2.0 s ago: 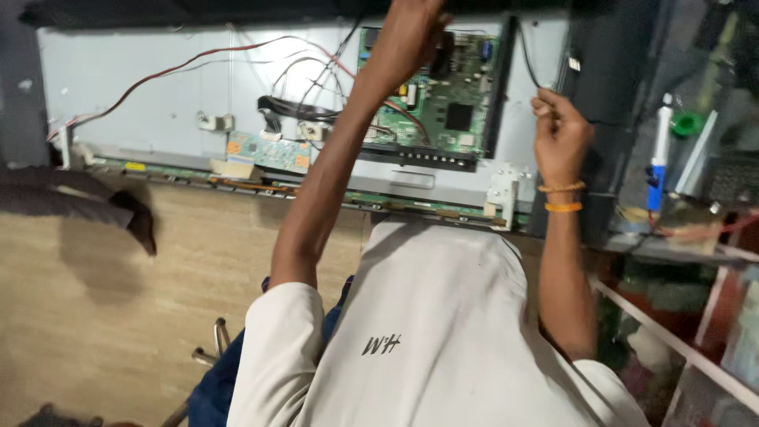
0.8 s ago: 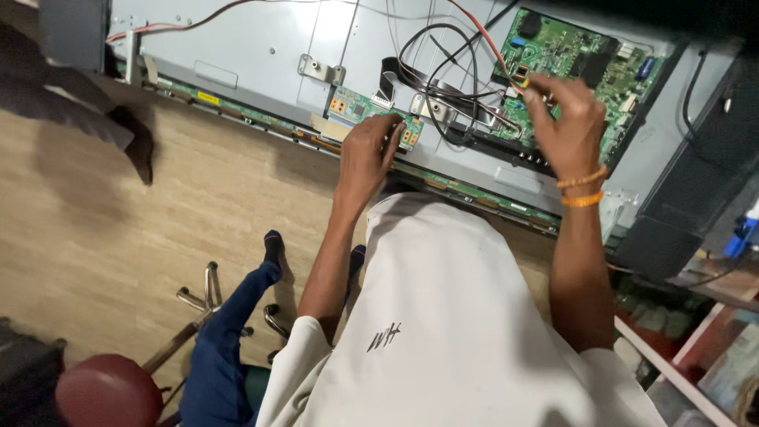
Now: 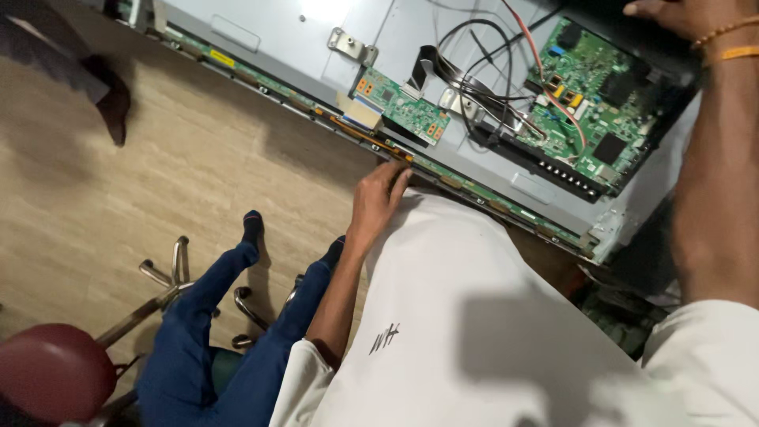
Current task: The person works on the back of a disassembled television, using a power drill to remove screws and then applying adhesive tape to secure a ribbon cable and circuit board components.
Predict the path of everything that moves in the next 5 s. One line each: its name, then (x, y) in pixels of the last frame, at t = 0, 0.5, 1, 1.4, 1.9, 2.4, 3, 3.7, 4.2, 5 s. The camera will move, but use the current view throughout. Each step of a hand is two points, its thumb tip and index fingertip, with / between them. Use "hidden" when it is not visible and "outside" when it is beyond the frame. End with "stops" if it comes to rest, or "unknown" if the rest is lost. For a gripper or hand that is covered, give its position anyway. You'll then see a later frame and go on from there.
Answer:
piece of beige masking tape: (359, 113) (359, 113) (359, 113) (359, 113) (360, 116) (358, 114) (362, 119) (373, 134) (389, 146) (435, 157)
left hand: (409, 172)/(407, 166) (404, 171)/(402, 164) (371, 153)/(367, 152) (347, 121)/(347, 113) (350, 116)/(356, 115) (353, 114)/(359, 121) (360, 113)/(363, 132) (363, 116)/(369, 132) (359, 114)/(367, 132) (362, 130)/(361, 118)
right hand: (630, 9)/(657, 6) (627, 9)/(667, 6) (629, 9)/outside (406, 91)/(396, 67) (366, 111)/(357, 104) (377, 130)/(364, 119) (368, 136)/(360, 129) (387, 151)/(376, 140) (406, 168)/(398, 155) (445, 169)/(448, 164)

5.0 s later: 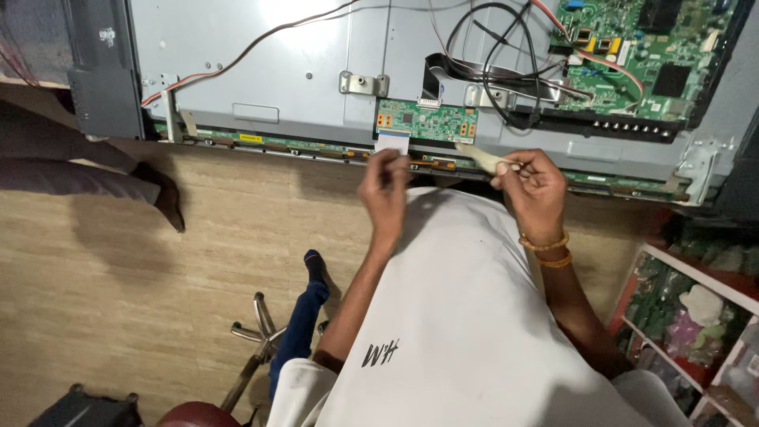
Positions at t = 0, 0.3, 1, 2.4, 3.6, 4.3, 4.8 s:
roll of translucent tape: hidden hidden hidden hidden (687, 201) (655, 226) (738, 252)
piece of beige masking tape: (485, 159) (512, 162) (584, 197) (642, 282) hidden hidden hidden
wooden drawer with grey front: hidden hidden hidden (751, 212) (736, 219) (720, 262) (723, 243)
left hand: (404, 159)/(398, 146) (498, 160)/(508, 140) (585, 187)/(594, 183) (647, 278)/(645, 261) (566, 191)/(550, 195) (561, 237)/(553, 235) (564, 222)/(557, 215)
right hand: (500, 168)/(501, 162) (506, 166)/(506, 159) (592, 202)/(604, 195) (653, 282)/(657, 278) (682, 282)/(682, 276) (660, 235)/(669, 231) (752, 268)/(740, 263)

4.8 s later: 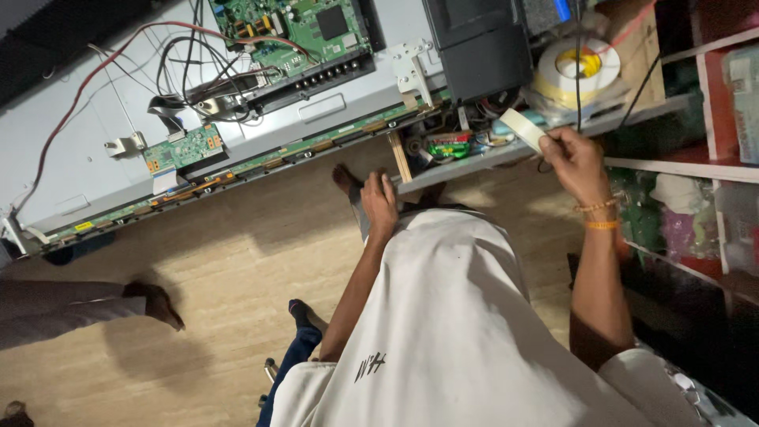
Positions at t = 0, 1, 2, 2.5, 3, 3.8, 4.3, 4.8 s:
roll of translucent tape: (524, 130) (464, 179) (456, 200) (480, 191) (470, 224) (485, 206) (468, 214) (455, 219)
wooden drawer with grey front: (522, 128) (564, 67) stops
left hand: (385, 176)/(383, 173) (467, 189)/(466, 193) (463, 204)/(461, 202) (446, 203)/(452, 195) (472, 229)/(468, 233) (466, 238)/(465, 200) (464, 239)/(444, 204) (445, 231)/(427, 226)
right hand: (543, 139)/(542, 139) (472, 201)/(487, 186) (484, 184)/(478, 182) (524, 148)/(499, 176) (510, 189)/(492, 209) (529, 161)/(501, 184) (499, 180)/(484, 184) (480, 185)/(473, 186)

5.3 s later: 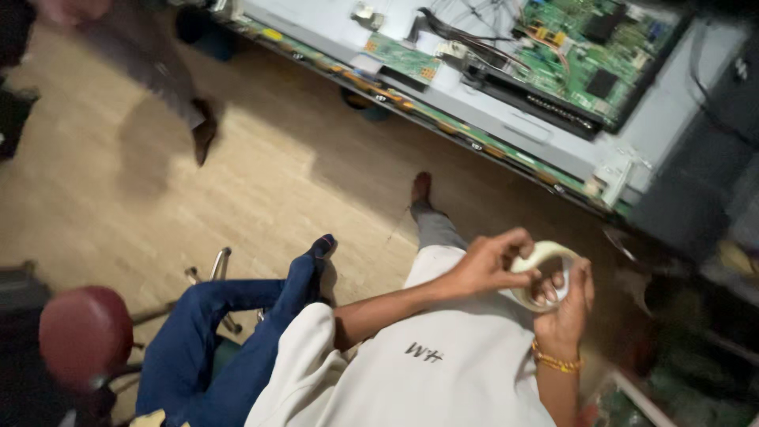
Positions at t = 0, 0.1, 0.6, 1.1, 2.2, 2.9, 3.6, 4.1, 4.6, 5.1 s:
roll of translucent tape: (544, 276) (544, 274) (544, 275) (543, 276) (507, 287) (573, 252) (559, 257) (530, 273) (513, 278) (505, 279)
left hand: (536, 275)/(517, 261) (538, 272)/(515, 262) (535, 276)/(524, 256) (524, 263)/(534, 250) (500, 260)/(505, 246) (562, 277)/(596, 231) (558, 261)/(570, 231) (541, 260)/(542, 250) (535, 242)/(524, 243) (524, 234)/(515, 231)
right hand: (585, 267)/(573, 267) (587, 261)/(574, 262) (585, 260)/(569, 262) (572, 270)/(566, 272) (508, 269)/(521, 253) (596, 237)/(597, 238) (628, 210)/(627, 211) (607, 208)/(607, 210) (581, 207)/(580, 207) (592, 233)/(599, 219)

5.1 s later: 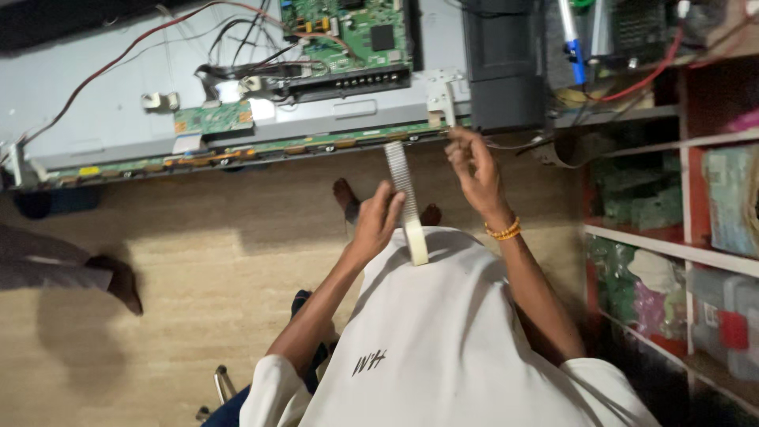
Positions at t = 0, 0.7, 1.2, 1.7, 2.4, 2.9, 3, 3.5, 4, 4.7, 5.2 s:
roll of translucent tape: (415, 241) (414, 247) (415, 246) (399, 264) (366, 260) (275, 216) (249, 210) (190, 202) (203, 184) (235, 202) (224, 216)
wooden drawer with grey front: (567, 117) (544, 144) (536, 169) (530, 156) (528, 146) hidden hidden hidden hidden hidden hidden
left hand: (403, 196)/(397, 197) (398, 198)/(393, 205) (401, 198)/(392, 207) (379, 215)/(373, 225) (343, 215)/(340, 225) (244, 181)/(246, 186) (216, 178)/(220, 182) (147, 179)/(156, 186) (164, 158)/(172, 163) (191, 193)/(199, 203) (183, 205)/(189, 214)
right hand: (450, 158)/(449, 143) (483, 179)/(496, 179) (488, 211)/(499, 212) (483, 191)/(493, 191) (475, 173)/(485, 167) (265, 186)/(239, 129) (168, 183)/(120, 117) (100, 171)/(81, 134) (194, 146)/(187, 132) (232, 182)/(227, 174) (191, 159)/(183, 141)

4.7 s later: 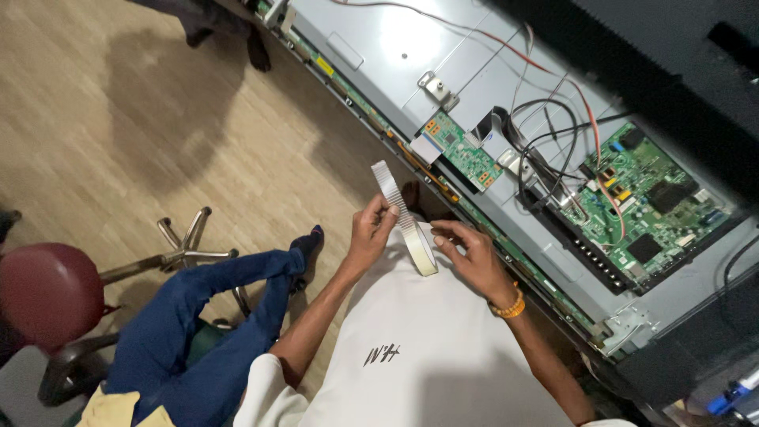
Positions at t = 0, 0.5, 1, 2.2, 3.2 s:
roll of translucent tape: (421, 251) (403, 251) (352, 221) (330, 205) (330, 214)
left hand: (397, 207)/(392, 215) (382, 208)/(377, 215) (352, 173)/(346, 179) (347, 162)/(337, 165) (348, 168)/(337, 172)
right hand: (437, 240)/(436, 224) (420, 175)/(432, 161) (426, 159)/(427, 152) (383, 159)/(420, 149) (378, 193)/(383, 186)

